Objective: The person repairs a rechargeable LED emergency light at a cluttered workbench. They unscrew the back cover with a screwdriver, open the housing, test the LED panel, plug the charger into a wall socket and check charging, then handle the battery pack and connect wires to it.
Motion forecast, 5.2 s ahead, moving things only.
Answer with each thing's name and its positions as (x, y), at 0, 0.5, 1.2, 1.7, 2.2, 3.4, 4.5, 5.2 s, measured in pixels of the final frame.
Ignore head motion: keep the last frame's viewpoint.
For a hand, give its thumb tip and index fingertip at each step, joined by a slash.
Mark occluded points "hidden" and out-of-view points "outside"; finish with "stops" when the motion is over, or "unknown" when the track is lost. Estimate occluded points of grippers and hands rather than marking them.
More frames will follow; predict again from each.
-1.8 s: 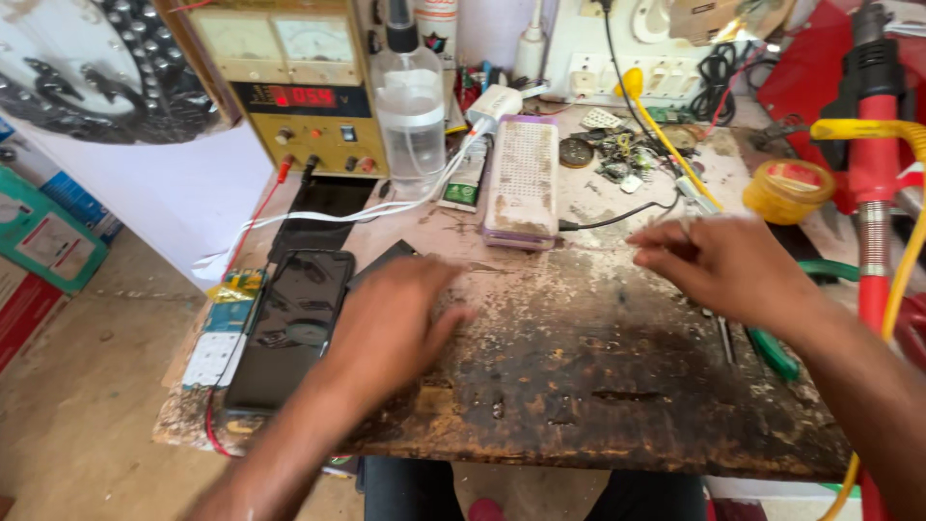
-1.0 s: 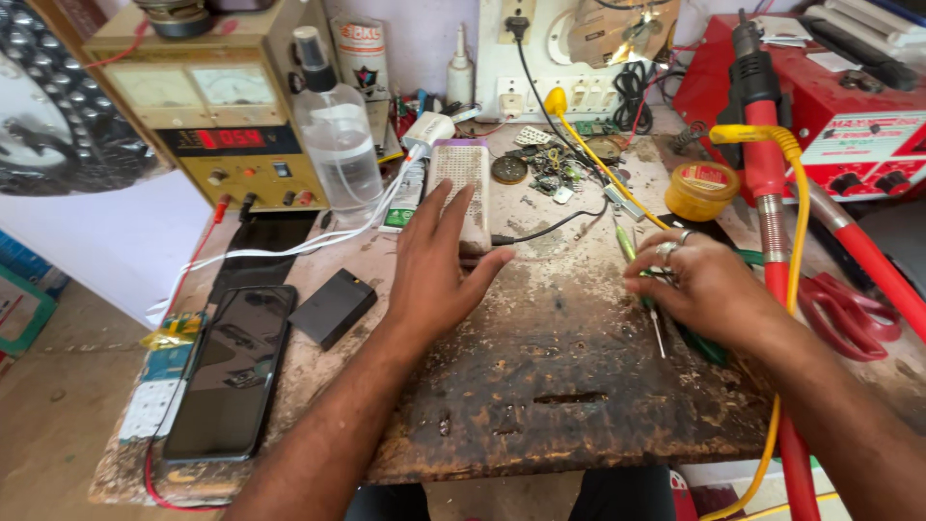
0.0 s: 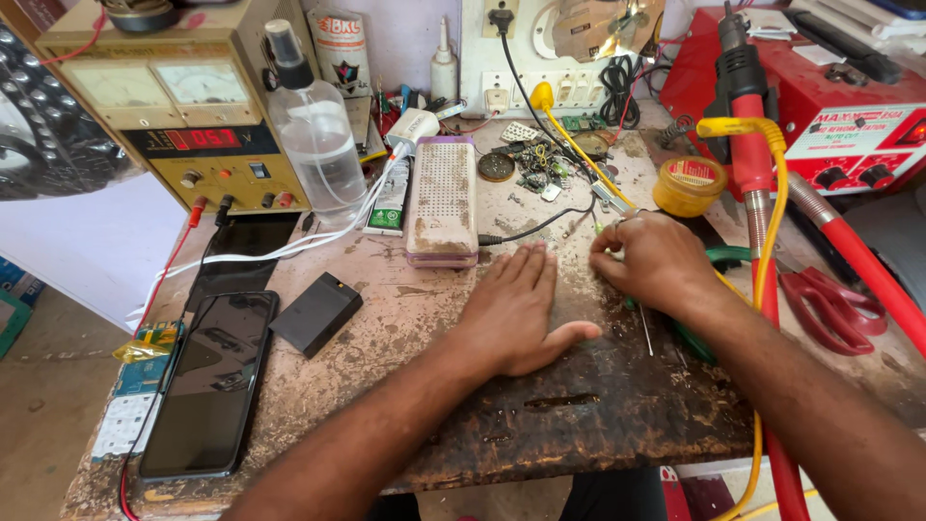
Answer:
black battery pack: (315, 314) (315, 314) (315, 314) (315, 314) (315, 314) (315, 314) (535, 302) (527, 308)
left hand: (594, 329)/(546, 253) (541, 283)/(536, 260) (446, 201)/(422, 154) (453, 211)/(434, 173) (472, 230)/(418, 187) (617, 453)/(674, 346) (536, 342)/(532, 261) (535, 349)/(518, 262)
right hand: (589, 263)/(595, 250) (568, 249)/(587, 241) (518, 199)/(516, 186) (531, 194)/(529, 186) (498, 268)/(496, 225) (640, 230)/(488, 253) (556, 361)/(555, 318) (527, 356)/(547, 297)

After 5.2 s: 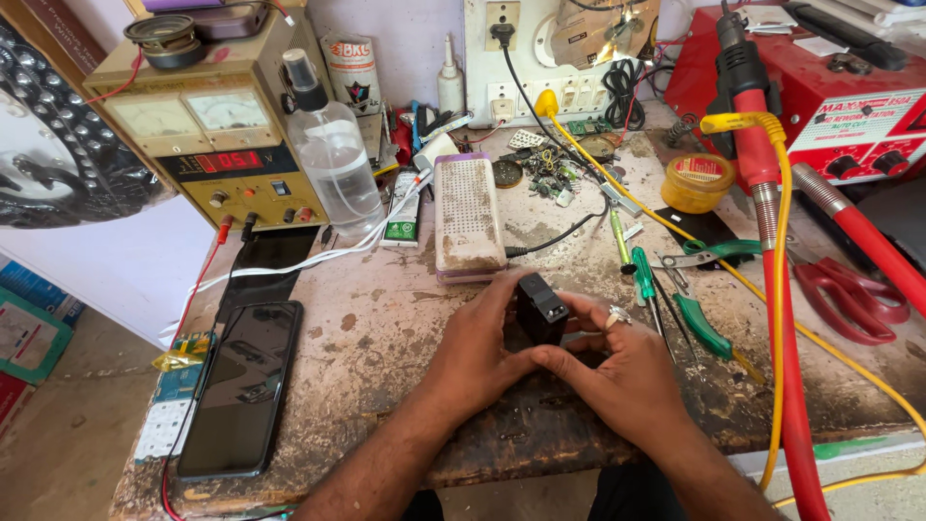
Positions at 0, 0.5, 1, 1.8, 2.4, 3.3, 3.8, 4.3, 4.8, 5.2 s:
black battery pack: (540, 310) (545, 314) (550, 311) (554, 307) (491, 337) (491, 337) (524, 319) (563, 307) stops
blue and white phone circuit board: (174, 398) (174, 398) (174, 398) (174, 398) (174, 398) (341, 318) (403, 316) stops
red power supply lead: (184, 317) (184, 317) (180, 336) (174, 364) (173, 356) (78, 393) (304, 374) (366, 370) (446, 357) (450, 414)
black power supply lead: (198, 388) (198, 388) (187, 387) (171, 385) (180, 366) (91, 386) (316, 377) (318, 349) (353, 397) (376, 430)
left hand: (550, 350)/(529, 265) (291, 471)/(274, 462) unknown
right hand: (543, 357)/(561, 298) (574, 339)/(586, 291) (580, 339)/(586, 299) (577, 338)/(583, 304) (238, 443)/(266, 380) (368, 365)/(360, 349) (510, 354)/(541, 268) (593, 336)/(595, 309) (751, 471)/(745, 461) (731, 511)/(711, 474)

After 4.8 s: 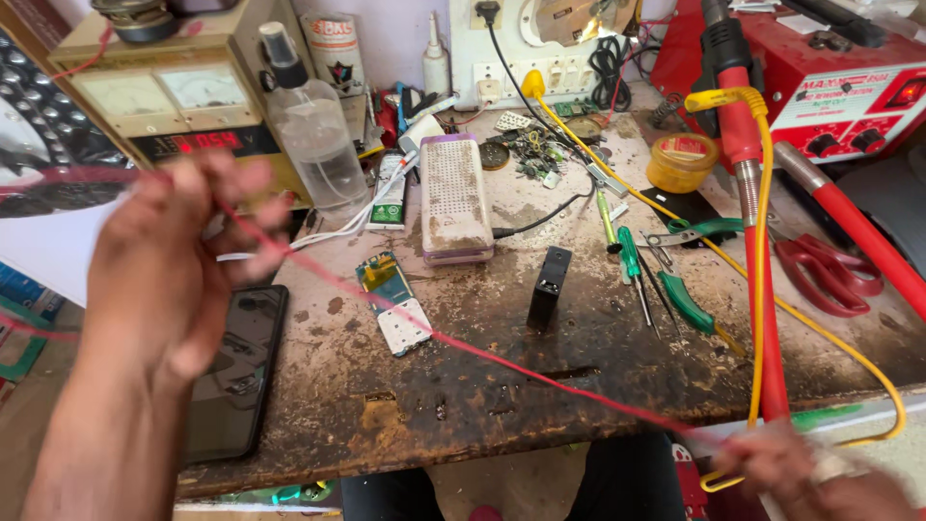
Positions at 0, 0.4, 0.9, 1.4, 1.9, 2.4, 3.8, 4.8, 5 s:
red power supply lead: (434, 336) (437, 397) (144, 378) (152, 367) (161, 349) (166, 338) (164, 340) (158, 344) (156, 342)
black power supply lead: (339, 375) (366, 411) (366, 411) (331, 393) (594, 452) (583, 448) (578, 454) (660, 391) (646, 392)
left hand: (188, 186)/(227, 186) (428, 419)/(432, 384) (619, 474)/(637, 396) (526, 322)/(539, 318) (539, 281)/(542, 267) (531, 291)/(539, 269) (534, 304)/(546, 287) (532, 314)/(554, 290) (529, 319)/(555, 291)
right hand: (733, 444)/(727, 435) (713, 480)/(695, 445) (642, 450)/(650, 423) (635, 378)/(640, 372) (626, 304)/(642, 297) (602, 317)/(601, 296) (600, 324)/(601, 306) (594, 315)/(592, 298) (583, 314)/(582, 294)

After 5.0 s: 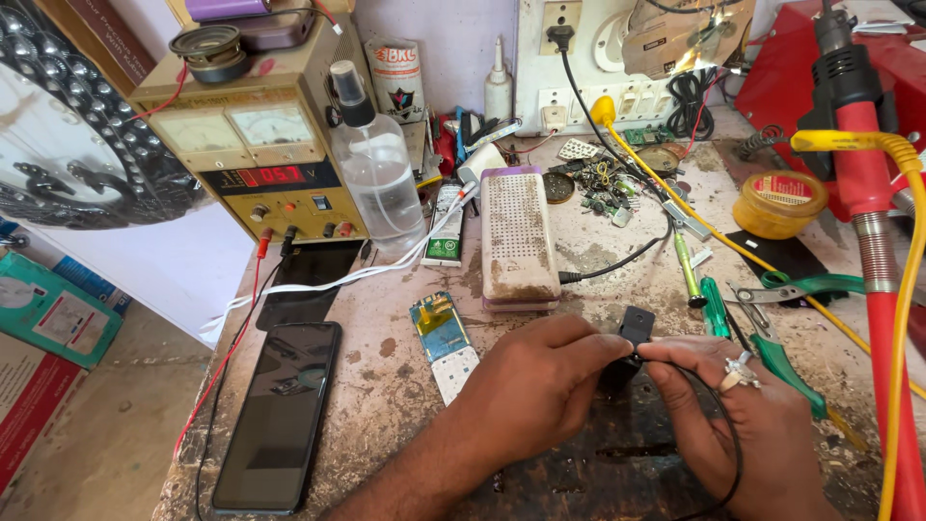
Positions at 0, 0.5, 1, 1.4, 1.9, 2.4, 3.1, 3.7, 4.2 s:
black battery pack: (629, 340) (629, 340) (629, 340) (629, 340) (629, 340) (629, 340) (629, 340) (615, 333) (632, 314)
red power supply lead: (211, 381) (216, 383) (214, 383) (212, 383) (214, 381) (213, 381) (214, 379) (210, 372) (212, 355)
black power supply lead: (735, 478) (722, 489) (716, 488) (707, 480) (731, 491) (707, 482) (216, 416) (198, 416) (197, 400)
left hand: (593, 373)/(626, 346) (599, 355)/(615, 343) (602, 356)/(616, 344) (606, 353)/(617, 343) (602, 354)/(618, 344) (596, 375)/(626, 346) (583, 427)/(592, 411) (437, 473)/(427, 462) outside
right hand: (654, 371)/(654, 347) (650, 357)/(649, 344) (644, 359)/(643, 340) (641, 360)/(645, 337) (655, 359)/(655, 346) (649, 356)/(656, 342) (619, 406)/(627, 393) (601, 380)/(626, 288) (605, 353)/(659, 325)

